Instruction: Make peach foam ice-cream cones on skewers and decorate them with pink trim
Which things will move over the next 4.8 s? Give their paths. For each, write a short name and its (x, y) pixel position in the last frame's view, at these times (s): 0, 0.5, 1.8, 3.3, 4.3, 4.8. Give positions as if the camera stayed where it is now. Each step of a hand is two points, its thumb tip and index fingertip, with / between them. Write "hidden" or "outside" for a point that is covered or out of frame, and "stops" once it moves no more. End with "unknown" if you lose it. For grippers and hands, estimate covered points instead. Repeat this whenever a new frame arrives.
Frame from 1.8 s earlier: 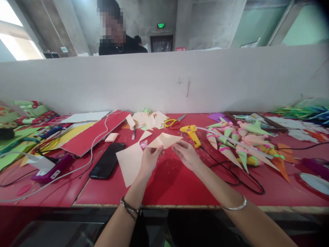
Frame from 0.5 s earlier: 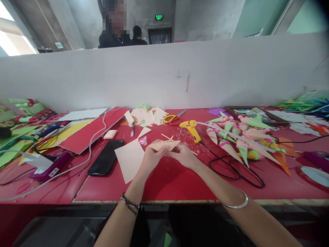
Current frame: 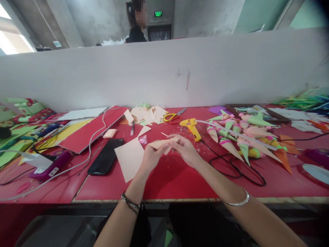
small folded peach paper piece: (161, 144) (163, 148) (166, 144) (172, 146) (170, 142) (169, 144)
left hand: (168, 143)/(171, 146) (170, 144)/(174, 150) (159, 145)/(156, 154) (166, 147)/(167, 157) (168, 148)/(170, 158) (170, 151)/(172, 160)
right hand: (170, 142)/(169, 140) (171, 143)/(171, 143) (167, 158)/(162, 140) (173, 142)/(172, 130) (169, 146)/(173, 142) (168, 147)/(166, 143)

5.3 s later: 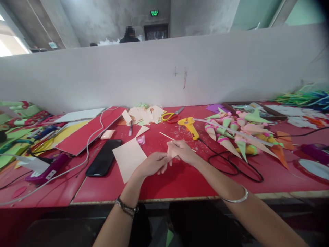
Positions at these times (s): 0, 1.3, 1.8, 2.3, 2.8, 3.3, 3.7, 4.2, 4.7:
small folded peach paper piece: (170, 152) (168, 139) stops
peach paper sheet: (129, 158) (137, 162) (169, 183) (181, 182) (181, 174) (179, 173) stops
left hand: (171, 157)/(169, 167) (147, 195)/(147, 172) (160, 202)/(166, 177) (175, 194)/(178, 174) (177, 187)/(178, 165) (180, 188)/(177, 162) (180, 188)/(176, 161) (180, 186)/(176, 159) (180, 189)/(176, 159)
right hand: (167, 143)/(171, 155) (166, 148)/(164, 151) (185, 202)/(173, 187) (196, 184)/(191, 189) (185, 173)/(189, 178) (179, 166)/(184, 170) (178, 164)/(185, 169) (177, 162)/(182, 166) (178, 161)/(182, 165)

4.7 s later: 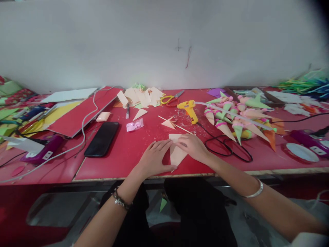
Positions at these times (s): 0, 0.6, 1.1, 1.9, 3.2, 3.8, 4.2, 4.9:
left hand: (177, 168)/(174, 142) (174, 173)/(174, 147) (174, 174)/(174, 147) (182, 180)/(182, 153) (171, 166)/(166, 167) (166, 168)/(166, 167) (166, 167)/(160, 168) (166, 169)/(180, 164)
right hand: (175, 143)/(179, 148) (178, 143)/(178, 144) (189, 167)/(180, 165) (185, 165)/(180, 153) (181, 164)/(181, 165) (185, 165)/(182, 165) (182, 164)/(184, 163) (180, 159)/(190, 161)

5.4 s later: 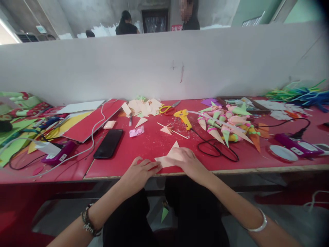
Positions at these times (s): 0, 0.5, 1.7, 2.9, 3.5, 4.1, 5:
peach paper sheet: (172, 155) (173, 157) (171, 155) (180, 155) (181, 153) (193, 161) (164, 153)
peach paper offcut strip: hidden hidden hidden hidden hidden (177, 158) (140, 127)
left hand: (151, 174)/(162, 169) (146, 175)/(161, 169) (164, 157)/(167, 153) (170, 153)/(171, 145) (171, 154)/(171, 144) (170, 154)/(171, 144) (139, 130)/(139, 136)
right hand: (177, 163)/(168, 156) (196, 167)/(182, 165) (178, 148)/(174, 153) (182, 147)/(179, 148) (184, 151)/(183, 141) (199, 159)/(193, 147) (170, 160)/(171, 143)

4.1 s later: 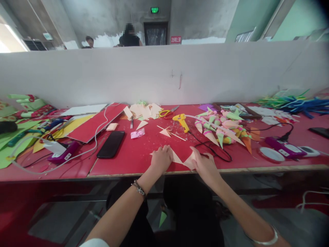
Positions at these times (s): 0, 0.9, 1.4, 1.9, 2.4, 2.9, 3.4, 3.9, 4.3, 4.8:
peach paper sheet: (191, 161) (164, 153) (165, 153) (165, 152) (167, 160) (165, 157) (164, 155) (163, 156) (164, 159) (163, 157)
peach paper offcut strip: (175, 158) (142, 129) (144, 120) (147, 111) hidden hidden hidden hidden hidden hidden
left hand: (170, 154)/(170, 146) (141, 132)/(140, 138) unknown
right hand: (196, 159)/(191, 148) (169, 160)/(170, 144) (173, 159)/(170, 145) (171, 158)/(170, 159) (174, 159)/(170, 161) (177, 164)/(174, 165) (173, 155)/(176, 162) (173, 155)/(178, 161) (175, 161)/(173, 163) (173, 156)/(179, 162)

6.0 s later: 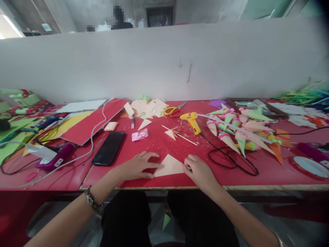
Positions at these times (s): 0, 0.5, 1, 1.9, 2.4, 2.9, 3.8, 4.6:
peach paper sheet: (169, 166) (171, 164) (172, 166) (178, 159) (174, 141) (162, 135) (162, 128) (166, 129)
left hand: (155, 176)/(165, 167) (154, 178)/(165, 166) (155, 178)/(165, 165) (174, 160)/(175, 144) (175, 136)/(161, 122) (168, 142)/(158, 121) unknown
right hand: (184, 164)/(187, 168) (166, 181)/(156, 178) (209, 177)/(189, 172) (186, 164)/(180, 151) (178, 149)/(173, 134) (168, 136)/(165, 123) (172, 132)/(171, 137) (169, 136)/(169, 136)

